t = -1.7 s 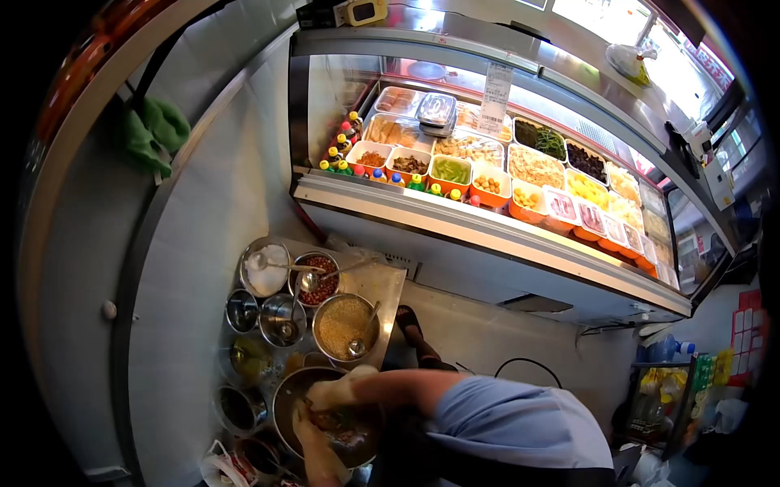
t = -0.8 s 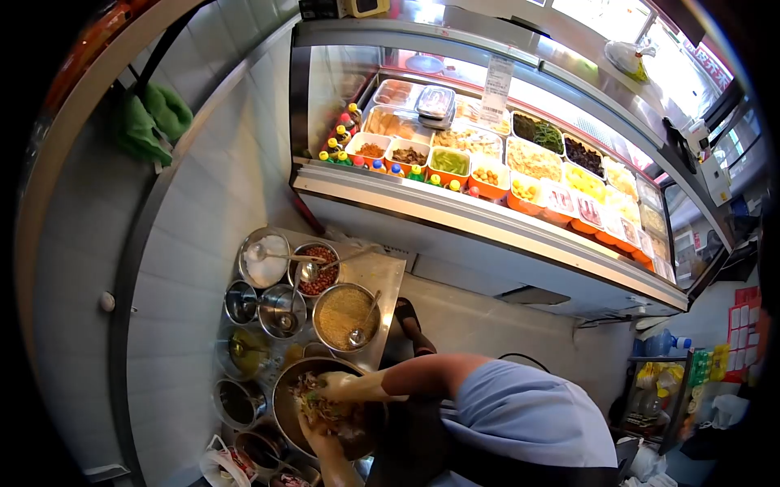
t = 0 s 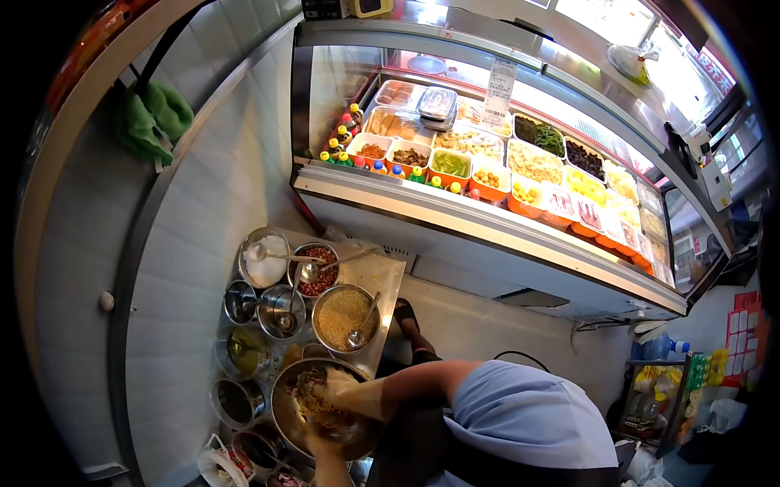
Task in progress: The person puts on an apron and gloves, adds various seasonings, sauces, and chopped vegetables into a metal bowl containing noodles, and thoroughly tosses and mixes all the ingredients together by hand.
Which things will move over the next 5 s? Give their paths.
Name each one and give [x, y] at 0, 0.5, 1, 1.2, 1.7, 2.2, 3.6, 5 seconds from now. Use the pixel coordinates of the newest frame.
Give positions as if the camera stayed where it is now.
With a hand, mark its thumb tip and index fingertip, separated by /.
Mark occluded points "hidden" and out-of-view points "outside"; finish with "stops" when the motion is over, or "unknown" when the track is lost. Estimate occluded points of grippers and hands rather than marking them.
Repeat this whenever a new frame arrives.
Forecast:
left hand: [310, 412]/[319, 406] [308, 408]/[303, 399] [311, 409]/[300, 397] [316, 420]/[303, 409] [332, 428]/[308, 416] [332, 425]/[310, 420] [303, 421]/[296, 415] [328, 427]/[306, 422]
right hand: [312, 392]/[324, 383] [309, 401]/[317, 391] [312, 393]/[319, 379] [310, 403]/[316, 392] [324, 405]/[319, 394] [335, 410]/[325, 404] [303, 403]/[305, 391] [322, 415]/[319, 408]

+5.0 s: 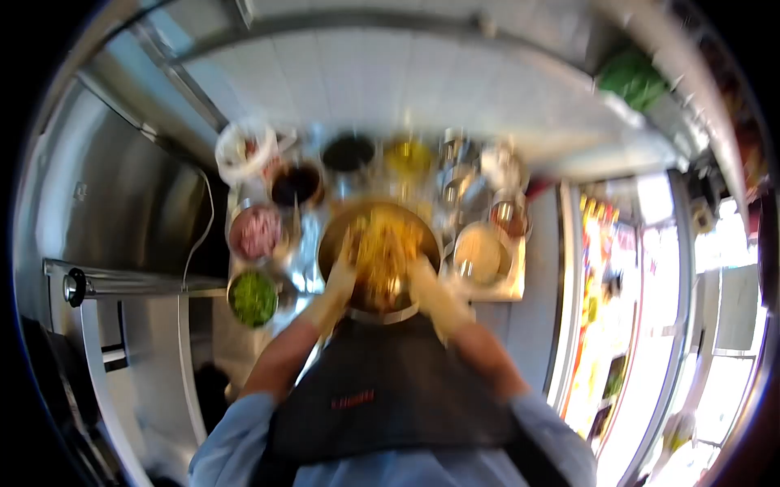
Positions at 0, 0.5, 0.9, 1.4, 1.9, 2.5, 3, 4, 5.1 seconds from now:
yellow noodles mixed with vegetables: [383, 246] [384, 246] [377, 265] [381, 256] [387, 246] [383, 254] [387, 272] [384, 259] [384, 256]
left hand: [371, 264]/[362, 239] [357, 260]/[357, 253] [375, 244]/[370, 228] [361, 241]/[358, 229] [375, 263]/[361, 240] [363, 278]/[365, 243] [381, 233]/[381, 212] [373, 263]/[366, 240] [371, 276]/[360, 250]
right hand: [393, 258]/[391, 252] [398, 265]/[398, 265] [394, 256]/[403, 239] [398, 238]/[398, 235] [397, 265]/[395, 257] [397, 260]/[393, 252] [387, 247]/[396, 231] [401, 259]/[400, 247] [402, 265]/[395, 261]

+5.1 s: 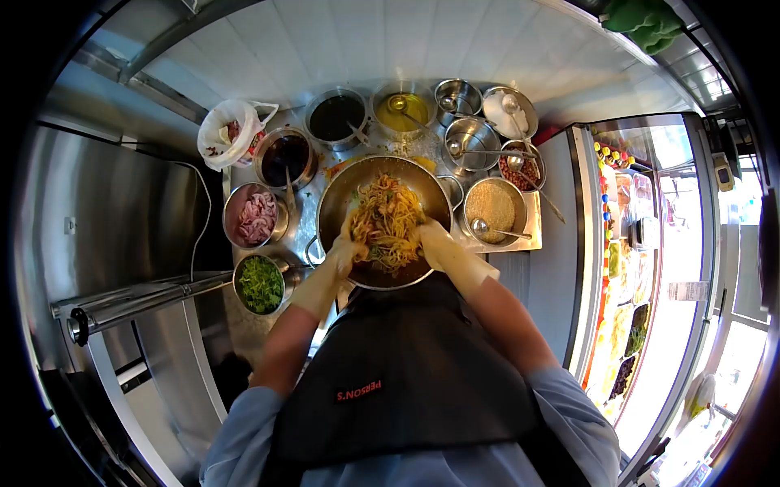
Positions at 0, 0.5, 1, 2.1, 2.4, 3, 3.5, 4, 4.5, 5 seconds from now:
yellow noodles mixed with vegetables: [388, 220] [393, 217] [394, 213] [390, 223] [391, 213] [389, 211] [390, 212] [384, 236] [389, 223] [387, 216]
left hand: [376, 243]/[362, 216] [385, 246]/[373, 219] [379, 245]/[376, 224] [367, 205]/[365, 200] [381, 222]/[371, 203] [384, 242]/[370, 209] [373, 240]/[372, 218] [380, 206]/[372, 200] [373, 214]/[365, 197] [381, 228]/[370, 204]
right hand: [408, 228]/[400, 225] [404, 228]/[399, 222] [398, 227]/[393, 230] [401, 208]/[403, 210] [399, 214]/[396, 214] [400, 231]/[398, 222] [399, 229]/[396, 227] [394, 224]/[397, 208] [396, 213]/[401, 205] [393, 220]/[392, 218]

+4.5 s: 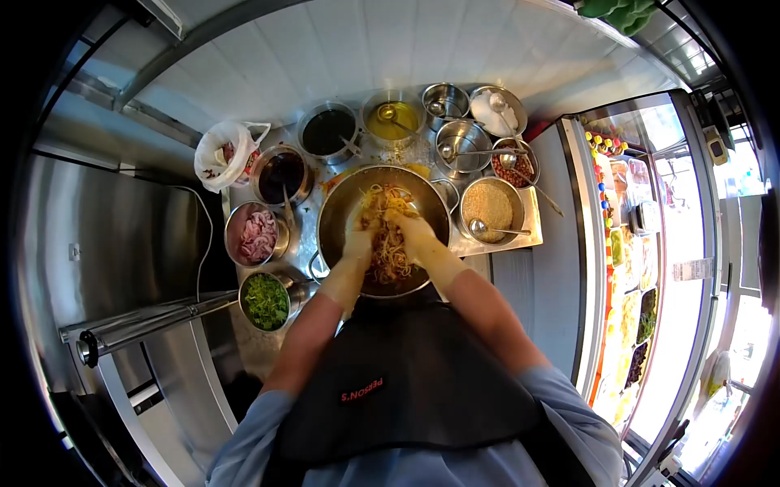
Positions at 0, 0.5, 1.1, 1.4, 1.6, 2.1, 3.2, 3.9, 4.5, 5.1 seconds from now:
left hand: [371, 224]/[363, 207] [380, 237]/[367, 214] [383, 249]/[368, 221] [380, 256]/[369, 229] [381, 263]/[381, 239] [369, 208]/[370, 202] [374, 239]/[367, 216] [368, 249]/[363, 219] [369, 244]/[360, 218] [386, 195]/[385, 184]
right hand: [393, 221]/[398, 213] [392, 227]/[391, 226] [395, 244]/[392, 241] [398, 240]/[393, 235] [392, 254]/[389, 249] [388, 231]/[392, 214] [396, 223]/[394, 222] [398, 239]/[397, 231] [401, 230]/[400, 225] [388, 205]/[397, 193]

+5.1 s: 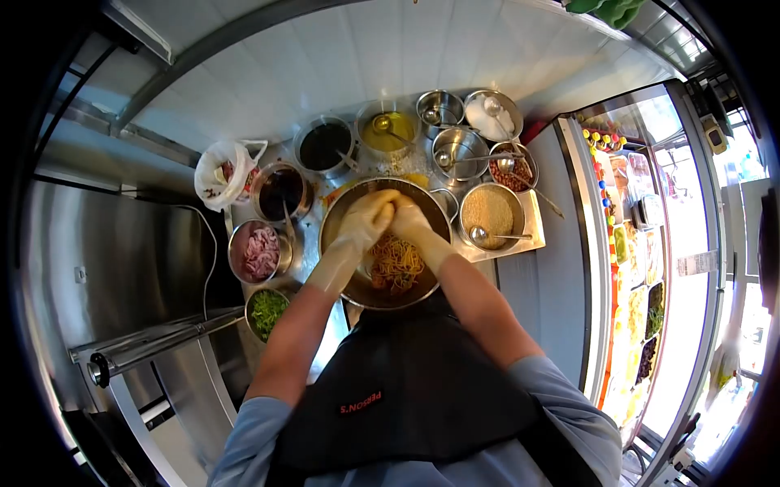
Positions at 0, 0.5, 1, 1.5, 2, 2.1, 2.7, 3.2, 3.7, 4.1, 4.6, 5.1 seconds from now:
yellow noodles mixed with vegetables: [395, 257] [389, 248] [388, 238] [387, 235] [387, 239] [388, 232] [387, 245] [394, 243] [393, 243] [394, 232] [395, 239] [390, 228]
left hand: [384, 208]/[382, 197] [366, 234]/[361, 220] [373, 234]/[362, 223] [383, 259]/[376, 231] [384, 253]/[365, 233] [384, 256]/[367, 233] [393, 217]/[391, 201] [368, 239]/[364, 226] [372, 247]/[366, 229] [381, 244]/[370, 226] [372, 238]/[371, 232] [383, 246]/[369, 235]
right hand: [387, 218]/[396, 205] [403, 223]/[401, 216] [395, 249]/[394, 234] [396, 249]/[392, 238] [400, 250]/[394, 243] [396, 250]/[392, 243] [389, 227]/[392, 208] [399, 224]/[399, 218] [402, 235]/[401, 230] [400, 232]/[398, 225] [408, 229]/[409, 227] [401, 245]/[397, 240]

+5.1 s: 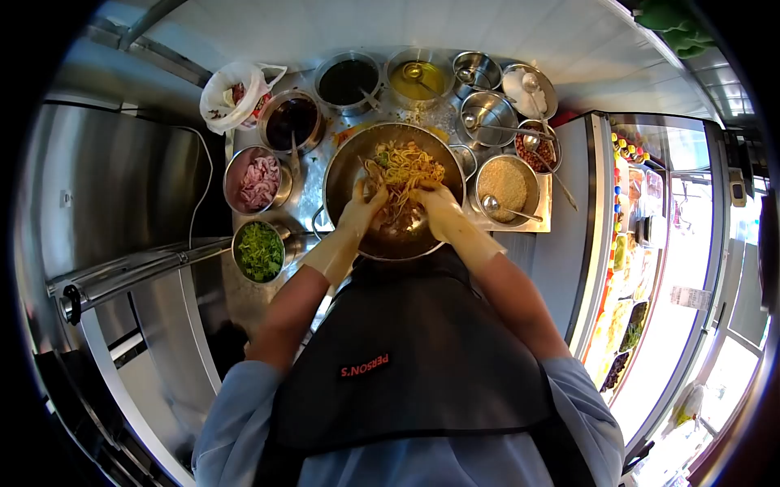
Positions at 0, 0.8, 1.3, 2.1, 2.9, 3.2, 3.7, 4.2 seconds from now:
yellow noodles mixed with vegetables: [402, 178] [410, 176] [398, 200] [399, 193] [397, 191] [389, 202] [399, 195] [396, 194]
left hand: [392, 194]/[378, 181] [388, 156]/[381, 146] [401, 194]/[383, 164] [380, 193]/[373, 166] [377, 182]/[370, 180] [403, 158]/[392, 143] [385, 174]/[381, 161] [384, 188]/[372, 166]
right hand: [411, 198]/[407, 192] [407, 225]/[401, 224] [399, 184]/[406, 171] [408, 190]/[410, 182] [418, 178]/[427, 181] [386, 190]/[389, 173] [415, 167]/[414, 163] [414, 182]/[414, 182]

